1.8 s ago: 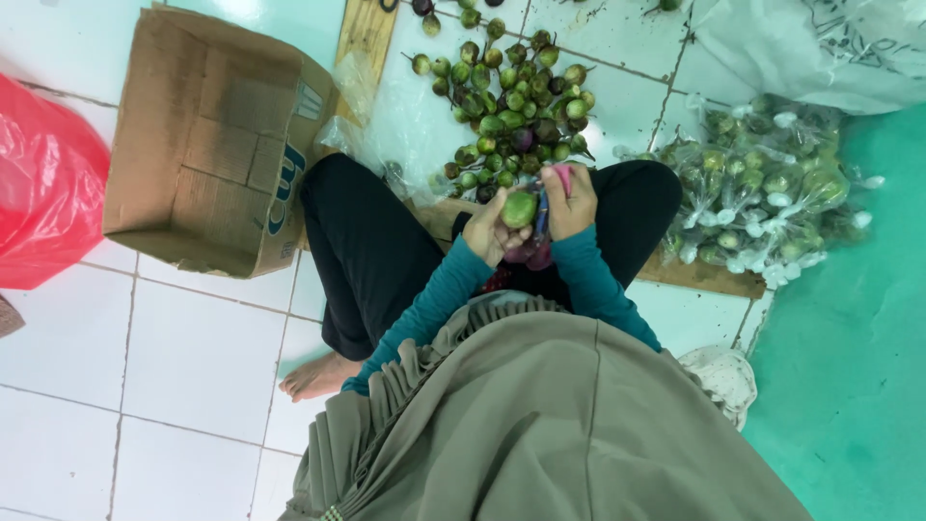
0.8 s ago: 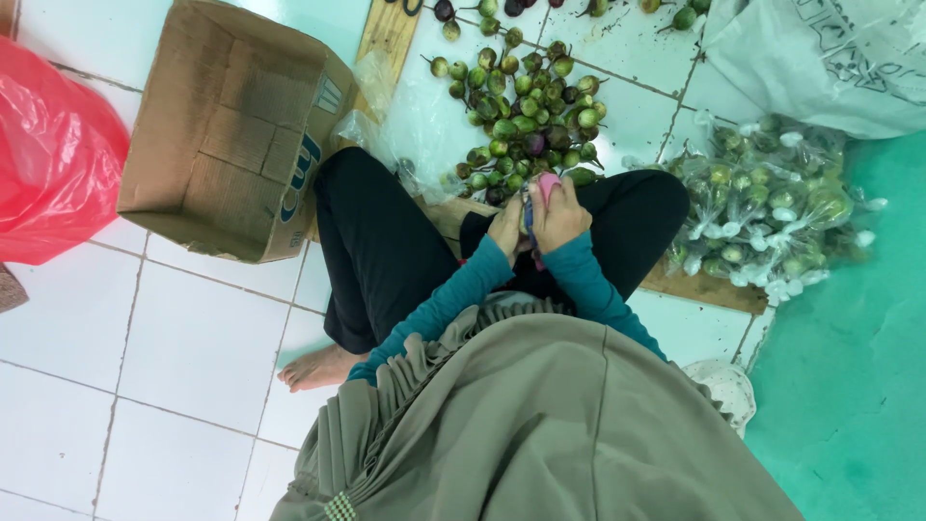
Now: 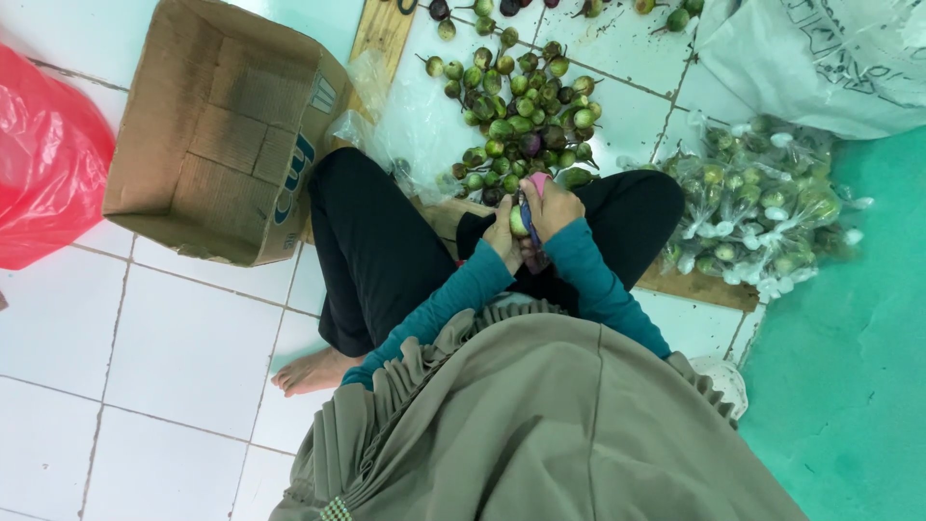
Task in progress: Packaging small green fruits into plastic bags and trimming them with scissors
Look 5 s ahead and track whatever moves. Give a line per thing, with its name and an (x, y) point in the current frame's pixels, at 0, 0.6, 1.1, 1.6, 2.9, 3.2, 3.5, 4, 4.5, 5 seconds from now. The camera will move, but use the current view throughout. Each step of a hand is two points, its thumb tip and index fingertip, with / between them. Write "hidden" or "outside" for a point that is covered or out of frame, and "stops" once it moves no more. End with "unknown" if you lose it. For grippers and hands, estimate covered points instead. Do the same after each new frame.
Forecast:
pink patterned cloth: (532, 213) (555, 219) (535, 217) (517, 237) (525, 236) (526, 243) (518, 246) (527, 243) (511, 218) (556, 232)
large round green fruit: (519, 221) (517, 208) (513, 214) (507, 219) (513, 219) (510, 217) (510, 220) (522, 215) (533, 210) (545, 205)
small clear plastic bag: hidden hidden hidden hidden hidden hidden hidden (433, 180) (474, 173) (476, 189)
left hand: (512, 200)/(527, 220) (503, 192)/(518, 188) (502, 181)/(510, 180) (493, 195)/(503, 196) (506, 204)/(503, 201) (502, 193)/(499, 189) (454, 203)/(454, 173) (458, 196)/(452, 199) (490, 200)/(488, 203) (478, 191)/(480, 189)
right hand: (520, 185)/(541, 202) (562, 158)/(573, 172) (530, 169)/(545, 186) (519, 178)/(522, 186) (513, 192)/(514, 191) (515, 201)/(511, 197) (517, 200)/(509, 198) (531, 212)/(524, 196) (500, 239)/(505, 204) (546, 215)/(558, 192)

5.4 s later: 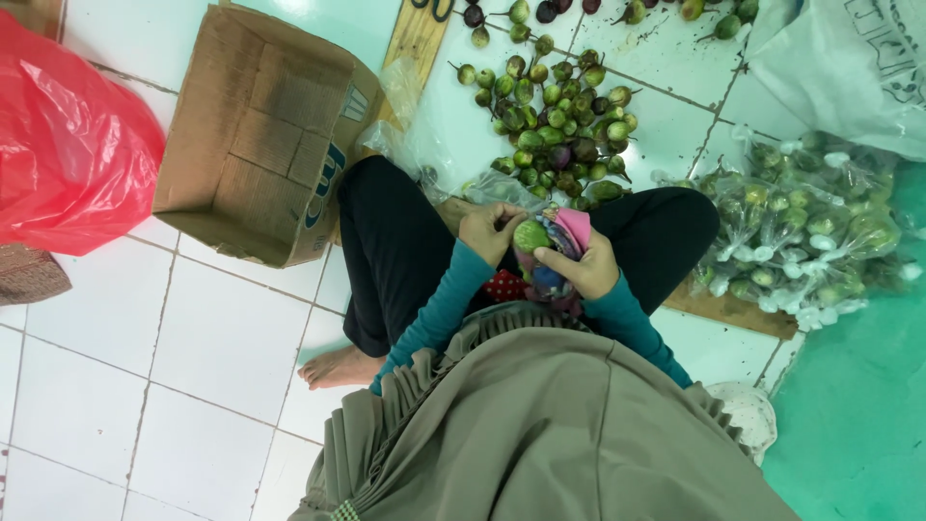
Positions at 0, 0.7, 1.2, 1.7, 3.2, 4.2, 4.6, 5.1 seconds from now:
pink patterned cloth: (558, 258) (556, 268) (555, 264) (555, 264) (538, 257) (627, 237) (680, 223) (639, 206)
large round green fruit: (531, 236) (540, 229) (539, 225) (534, 236) (505, 249) (515, 148) (461, 131) (475, 123)
small clear plastic bag: (499, 195) (503, 198) (513, 187) (517, 193) (572, 211) (502, 152) (435, 138) (436, 138)
left hand: (522, 209)/(524, 208) (517, 214)/(523, 211) (513, 219)/(520, 219) (532, 251)/(520, 222) (525, 260)/(515, 231) (474, 143)/(477, 118) (407, 147)/(409, 131) (469, 137)/(485, 123)
right hand: (536, 252)/(547, 215) (539, 245)/(556, 211) (553, 233)/(562, 214) (552, 232)/(564, 214) (525, 258)/(524, 241) (645, 201)/(668, 177) (735, 187)/(756, 171) (664, 177)/(688, 155)

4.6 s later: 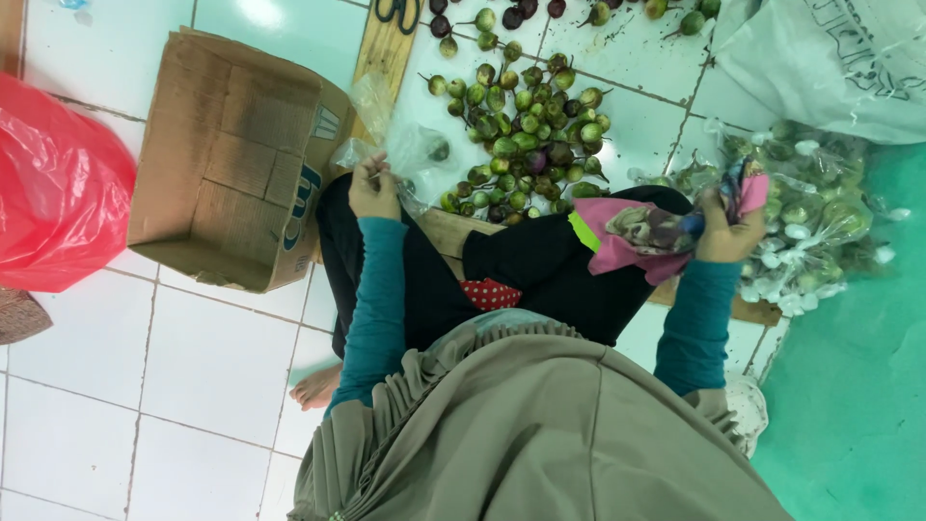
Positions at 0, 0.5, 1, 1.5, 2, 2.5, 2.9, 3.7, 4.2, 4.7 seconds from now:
pink patterned cloth: (658, 229) (617, 215) (620, 210) (626, 208) (620, 205) (591, 219) (521, 231) (520, 234) (526, 232) (535, 219)
small clear plastic bag: (412, 156) (411, 160) (403, 180) stops
small green fruit with stem: hidden hidden hidden hidden (565, 141) (523, 193) (516, 203) (502, 226) hidden hidden
left hand: (383, 171)/(383, 155) (442, 160)/(457, 146) (531, 168)/(536, 159) (599, 150)/(599, 139) (564, 144)/(560, 128) (518, 199)/(516, 176) (508, 203)/(513, 198) (509, 232)/(505, 209) (510, 233)/(511, 212) (522, 231)/(521, 207)
right hand: (709, 191)/(728, 175) (639, 185)/(661, 162) (637, 176)/(659, 158) (636, 179)/(656, 161) (632, 174)/(654, 154) (624, 163)/(633, 151) (520, 204)/(525, 185) (516, 174)/(517, 183) (532, 182)/(527, 196) (527, 208)/(536, 187)

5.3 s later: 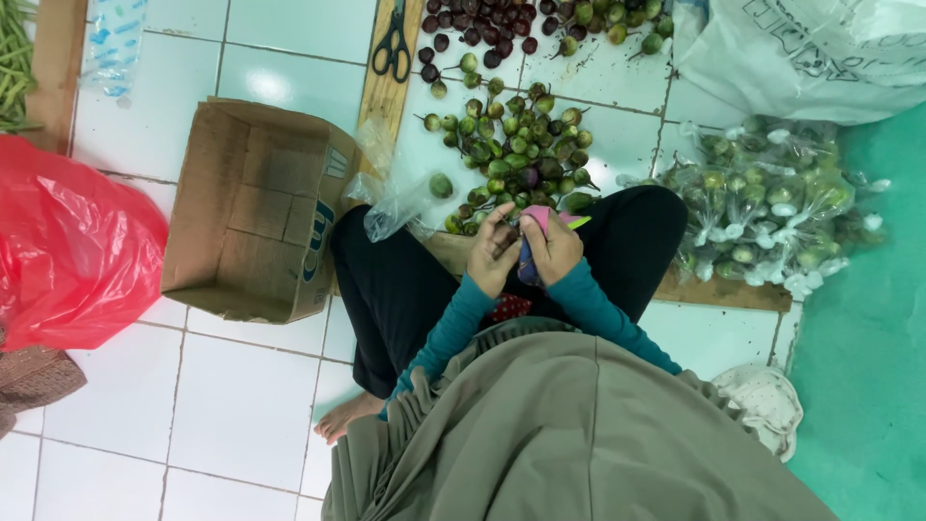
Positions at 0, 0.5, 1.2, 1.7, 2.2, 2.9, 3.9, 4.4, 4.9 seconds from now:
pink patterned cloth: (532, 239) (544, 231) (546, 221) (548, 248) (547, 239) (537, 258) (538, 241) (546, 239) (546, 241)
left hand: (518, 240)/(508, 205) (513, 229)/(518, 217) (526, 224)/(533, 222) (524, 232)/(511, 206) (524, 236)/(515, 214) (523, 236)/(524, 222) (522, 231)/(522, 222) (517, 228)/(521, 223) (508, 228)/(513, 216)
right hand: (523, 219)/(524, 218) (528, 220)/(534, 205) (518, 219)/(538, 227) (558, 205)/(555, 200) (562, 189)/(559, 189) (522, 227)/(528, 221) (522, 239)/(531, 220) (541, 213)/(548, 205) (550, 203)/(554, 196)

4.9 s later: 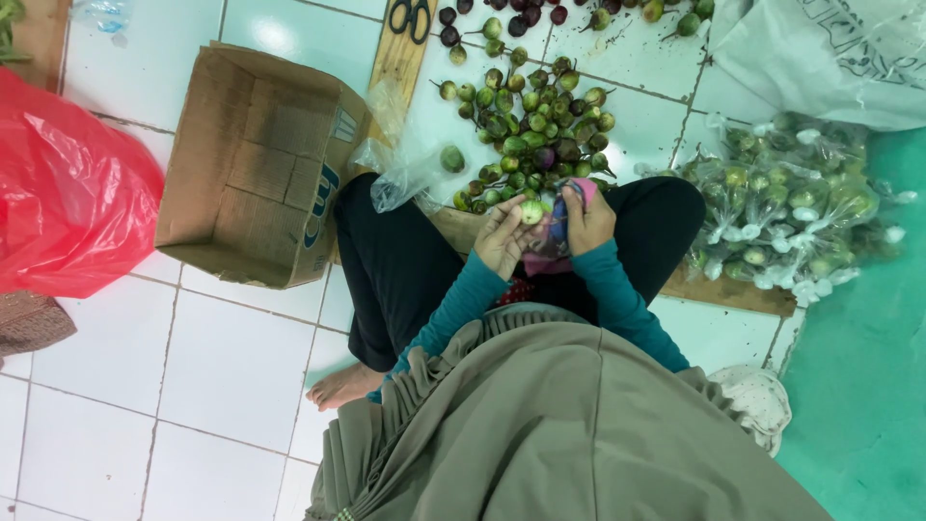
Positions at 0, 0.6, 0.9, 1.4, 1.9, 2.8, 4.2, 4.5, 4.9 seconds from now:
pink patterned cloth: (557, 227) (556, 240) (540, 249) (528, 262) (530, 262) (524, 232) (616, 246) stops
large round green fruit: (453, 159) (453, 159) (453, 159) (453, 159) (461, 171) (475, 192) hidden (445, 145) (445, 145)
small clear plastic bag: (409, 179) (409, 179) (409, 179) (409, 184) (453, 179) (476, 188) (451, 131) (451, 109) (451, 109)
small green fruit with stem: (531, 211) (531, 227) (514, 233) (512, 246) (513, 231) hidden hidden (439, 126) (439, 126)
left hand: (519, 210)/(525, 198) (532, 232)/(514, 193) (514, 241)/(506, 199) (383, 204)/(371, 187) (444, 181)/(443, 174) (452, 175)/(454, 173) (423, 122)/(427, 107) (443, 145)/(449, 138) (460, 188)/(464, 181)
right hand: (566, 189)/(570, 181) (557, 197)/(558, 219) (525, 217)/(535, 222) (516, 234)/(525, 242) (523, 223)/(534, 232) (503, 204)/(511, 202) (638, 192)/(651, 194) (634, 191)/(644, 190) (638, 198)/(647, 196)

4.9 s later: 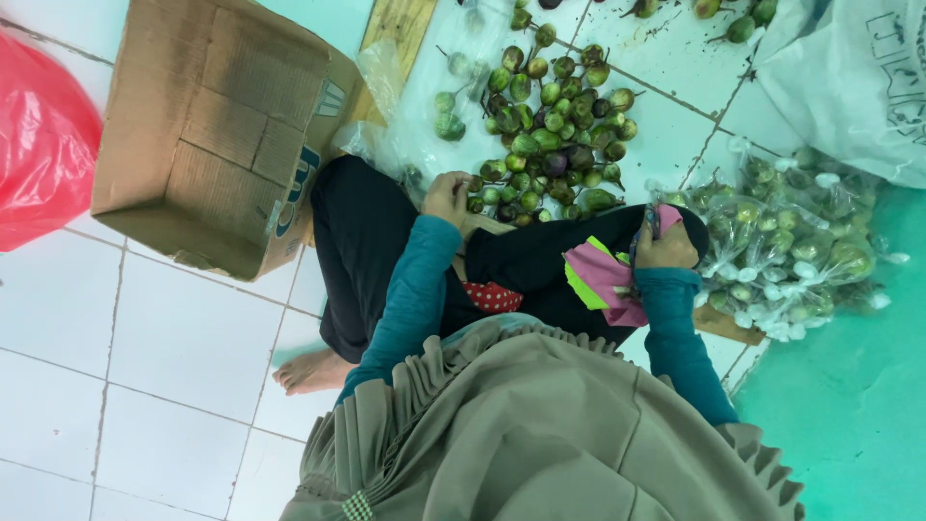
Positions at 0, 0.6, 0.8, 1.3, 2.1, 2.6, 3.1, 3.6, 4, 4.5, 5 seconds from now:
pink patterned cloth: (613, 269) (615, 272) (616, 271) (612, 266) (557, 273) (513, 261) (509, 261) (507, 255) (507, 247) (519, 249) (515, 259)
small pale green fruit: hidden hidden hidden (538, 188) (533, 225) (509, 236) (502, 230) hidden hidden hidden (513, 229)
left hand: (463, 183)/(468, 177) (549, 196)/(533, 189) (541, 187)/(534, 188) (539, 201)/(532, 180) (528, 236)/(531, 207) (507, 241)/(506, 217) (503, 233)/(500, 214) (509, 237)/(504, 214) (503, 241)/(492, 199) (503, 240)/(499, 202) (511, 241)/(509, 214)
right hand: (651, 221)/(661, 221) (649, 219)/(661, 224) (649, 220)/(659, 225) (646, 212)/(657, 223) (605, 226)/(593, 209) (520, 199)/(530, 188) (514, 200)/(518, 193) (516, 216)/(520, 210) (497, 227)/(507, 211) (513, 221)/(531, 201) (528, 223)/(529, 222)

